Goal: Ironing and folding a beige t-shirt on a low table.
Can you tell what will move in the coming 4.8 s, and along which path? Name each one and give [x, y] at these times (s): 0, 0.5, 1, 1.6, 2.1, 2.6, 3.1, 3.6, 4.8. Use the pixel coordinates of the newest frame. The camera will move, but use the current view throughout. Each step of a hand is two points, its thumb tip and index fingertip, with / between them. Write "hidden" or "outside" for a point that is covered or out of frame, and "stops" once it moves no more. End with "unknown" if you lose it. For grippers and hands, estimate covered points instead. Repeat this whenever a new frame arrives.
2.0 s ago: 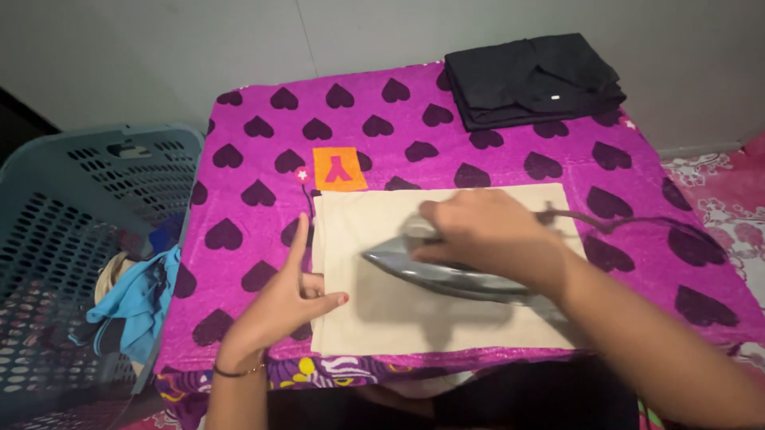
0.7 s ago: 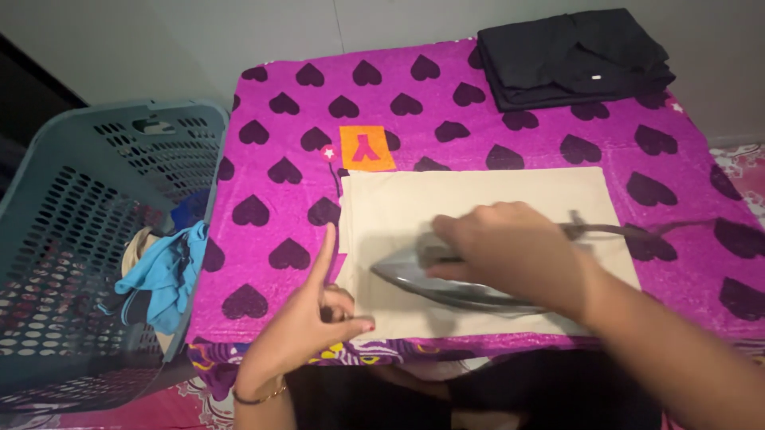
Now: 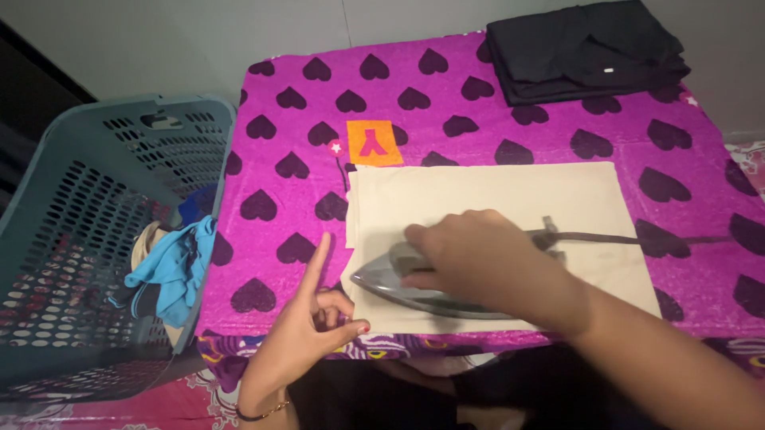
silver clothes iron: [442, 284] [467, 297] [501, 289] [496, 261] [509, 257] [568, 291] [570, 290] [529, 285] [448, 220]
left hand: [364, 327]/[321, 238] [361, 324]/[322, 236] [367, 320]/[346, 246] [395, 311]/[392, 290] [598, 375]/[607, 330] [606, 406]/[632, 370] [576, 428]/[592, 413] [441, 291]/[400, 229] [519, 364]/[515, 316]
right hand: [407, 285]/[421, 251] [441, 301]/[454, 267] [478, 296]/[491, 261] [470, 259]/[478, 221] [479, 254]/[486, 215] [546, 295]/[554, 260] [548, 299]/[559, 263] [510, 290]/[517, 254] [418, 209]/[435, 180]

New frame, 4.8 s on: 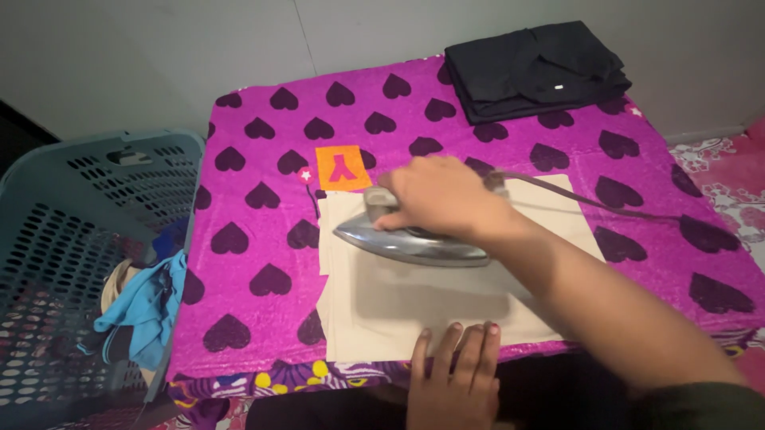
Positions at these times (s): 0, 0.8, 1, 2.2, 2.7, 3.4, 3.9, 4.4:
silver clothes iron: [415, 238] [391, 237] [406, 239] [513, 255] [500, 243] [529, 240] [732, 116] [732, 104]
left hand: [498, 377]/[489, 328] [483, 358]/[482, 324] [483, 362]/[481, 325] [476, 328]/[474, 331] [462, 325]/[461, 328] [468, 324]/[468, 325] [469, 326]/[470, 326] [462, 324]/[468, 320]
right hand: [383, 229]/[399, 198] [361, 230]/[379, 189] [373, 233]/[388, 198] [489, 243]/[506, 203] [471, 225]/[479, 187] [500, 211]/[518, 168] [740, 109]/outside outside/[763, 112]

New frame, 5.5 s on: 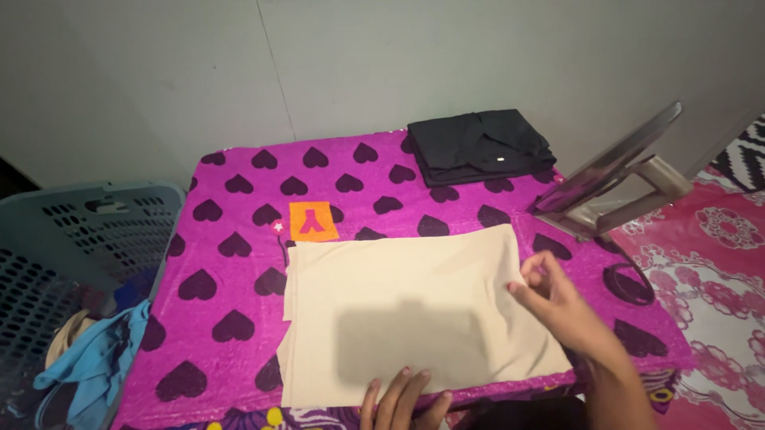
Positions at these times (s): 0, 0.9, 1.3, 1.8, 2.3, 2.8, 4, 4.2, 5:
silver clothes iron: [612, 182] [612, 182] [612, 182] [612, 182] [615, 183] [427, 277] [417, 269] [446, 275] [424, 285]
left hand: [442, 398]/[444, 386] [347, 299]/[359, 278] [371, 324]/[366, 278] [365, 345]/[363, 283] [484, 408]/[468, 352] [471, 397]/[468, 354] [466, 400]/[470, 364] [467, 396]/[470, 366] [492, 396]/[479, 354]
right hand: [515, 285]/[526, 284] [375, 299]/[375, 272] [456, 272]/[454, 252] [612, 219]/[648, 209] [637, 187]/[631, 193] [414, 274]/[422, 235] [396, 265]/[421, 237] [424, 271]/[451, 244] [405, 279]/[433, 249]

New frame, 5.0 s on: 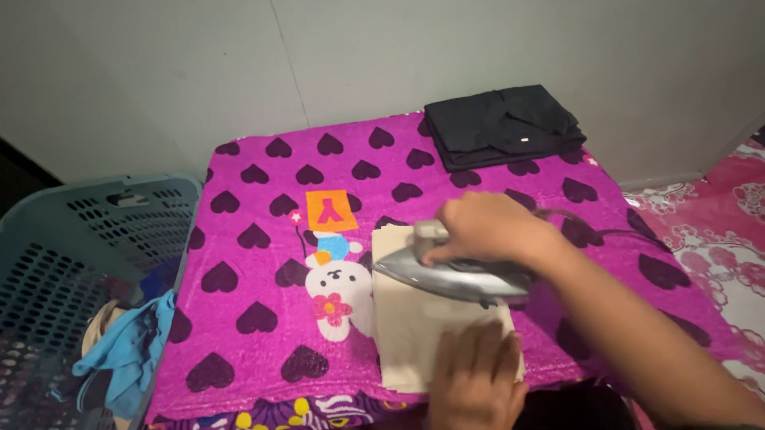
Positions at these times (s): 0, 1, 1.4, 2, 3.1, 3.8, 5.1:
silver clothes iron: [452, 271] [469, 303] [472, 318] [447, 324] [600, 331] [675, 206] [450, 230]
beige t-shirt: [442, 309] [442, 309] [442, 309] [442, 309] [442, 309] [487, 274] [405, 261]
left hand: [522, 384]/[508, 342] [436, 399]/[438, 381] [436, 384]/[433, 381] [429, 377]/[412, 394] [480, 394]/[472, 393] [492, 257]/[487, 249] [370, 262]/[371, 244]
right hand: [430, 265]/[458, 234] [451, 301]/[464, 271] [453, 318]/[459, 296] [427, 330]/[448, 301] [602, 336]/[605, 295] [694, 205]/[712, 207] [428, 199]/[455, 182]

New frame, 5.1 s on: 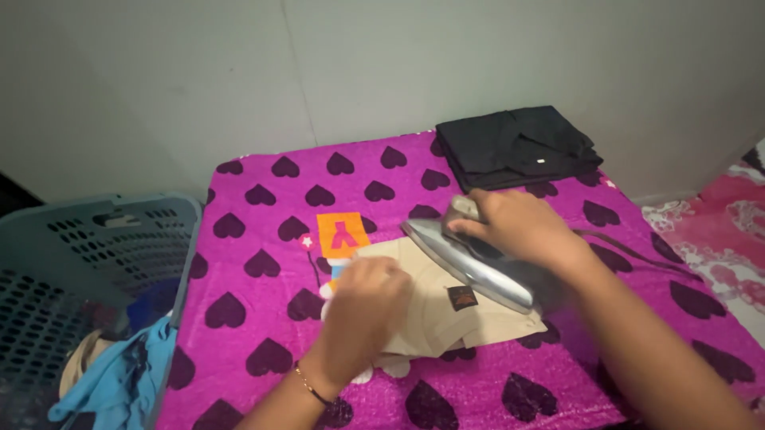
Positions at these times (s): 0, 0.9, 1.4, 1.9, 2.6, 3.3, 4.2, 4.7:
silver clothes iron: [473, 259] [465, 266] [467, 242] [441, 297] [416, 295] [412, 301] [468, 296] [433, 259]
left hand: [393, 293]/[394, 274] [419, 334]/[402, 323] [405, 335]/[382, 357] [394, 346]/[378, 364] [384, 342]/[370, 359] [386, 345]/[357, 380] [373, 311]/[358, 341] [361, 261]/[351, 270]
right hand: [449, 227]/[472, 208] [438, 249]/[459, 217] [445, 216]/[463, 192] [417, 279]/[432, 240] [389, 279]/[416, 248] [387, 291]/[410, 262] [444, 277]/[470, 245] [411, 240]/[439, 219]

